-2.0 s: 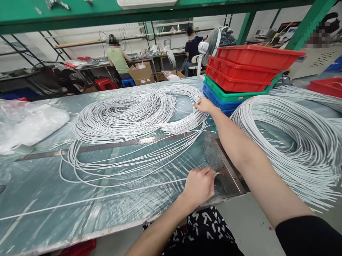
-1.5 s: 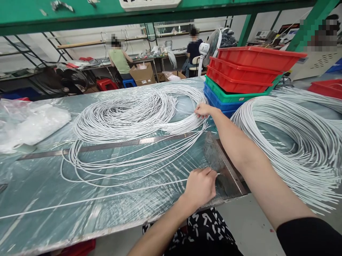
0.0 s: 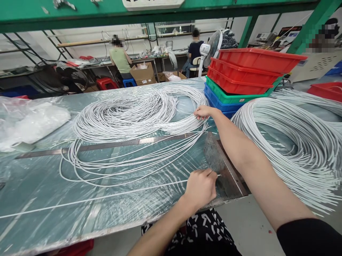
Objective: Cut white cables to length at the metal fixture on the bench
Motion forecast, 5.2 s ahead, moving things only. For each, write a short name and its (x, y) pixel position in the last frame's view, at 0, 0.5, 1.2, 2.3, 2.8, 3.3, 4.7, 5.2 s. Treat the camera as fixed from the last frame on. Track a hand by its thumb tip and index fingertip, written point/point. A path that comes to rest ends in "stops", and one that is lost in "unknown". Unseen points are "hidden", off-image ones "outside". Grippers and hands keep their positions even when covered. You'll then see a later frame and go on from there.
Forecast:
white cable: (102, 197) (101, 198) (97, 192) outside (134, 189) (105, 188) hidden hidden
left hand: (212, 178)/(211, 185) (212, 178)/(212, 184) (213, 178)/(212, 185) (163, 186)/(164, 190) (125, 196)/(133, 193) (49, 194)/(58, 192) (39, 250)/(45, 228) unknown
right hand: (193, 116)/(195, 117) (194, 116)/(195, 117) (195, 112)/(195, 115) (154, 180)/(177, 188) unknown

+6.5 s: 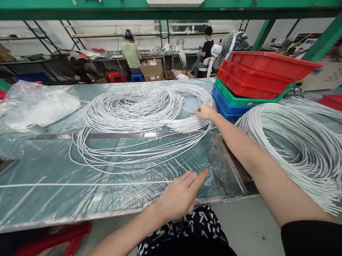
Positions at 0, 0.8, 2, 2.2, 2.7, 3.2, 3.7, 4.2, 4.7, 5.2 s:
white cable: (85, 184) (118, 172) (114, 183) (113, 182) (113, 182) (110, 183) (107, 184) stops
left hand: (193, 186)/(208, 172) (203, 173)/(211, 170) (219, 178)/(216, 185) stops

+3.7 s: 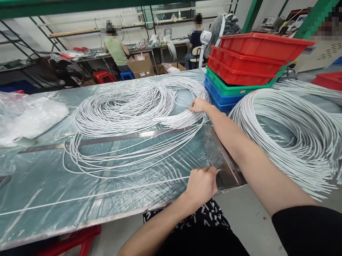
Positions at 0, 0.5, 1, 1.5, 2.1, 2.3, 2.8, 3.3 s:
right hand: (190, 109)/(192, 108) (188, 111)/(191, 109) (189, 109)/(191, 108) (190, 110)/(191, 109) (190, 111)/(191, 109) (190, 111)/(191, 110) (190, 110)/(191, 110) (188, 103)/(187, 102)

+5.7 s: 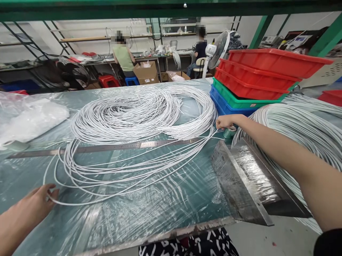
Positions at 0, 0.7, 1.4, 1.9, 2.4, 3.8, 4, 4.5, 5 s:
white cable: hidden hidden outside (14, 250) (86, 218) (96, 221) (98, 223) (93, 222) (93, 221)
right hand: (220, 130)/(220, 130) (216, 117)/(216, 118) (205, 113)/(206, 113) (201, 118)/(204, 115) (198, 116)/(200, 114) stops

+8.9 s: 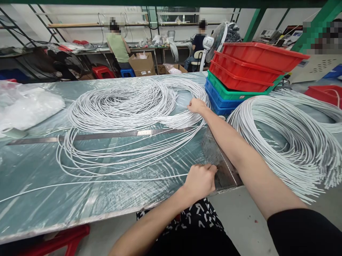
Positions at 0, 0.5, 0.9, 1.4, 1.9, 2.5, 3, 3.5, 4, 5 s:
white cable: (96, 182) (98, 181) (69, 180) (54, 184) (117, 182) (90, 176) (105, 173) hidden hidden hidden
white cable: hidden hidden hidden hidden hidden hidden hidden hidden outside (102, 172)
left hand: (209, 175)/(211, 178) (216, 175)/(213, 180) (181, 166)/(181, 164) (160, 169)/(165, 164) (116, 178)/(123, 188) (79, 160)/(71, 167) (87, 161)/(89, 163) (81, 167)/(82, 168) (34, 212)/(33, 205) (212, 165)/(209, 169)
right hand: (188, 107)/(190, 107) (190, 107)/(191, 107) (165, 106)/(171, 112) (160, 170)/(176, 175) (211, 97)/(225, 108) (202, 108)/(208, 108) (201, 118)/(205, 119) (195, 103)/(197, 104) (190, 110)/(192, 112) (190, 105)/(191, 105)

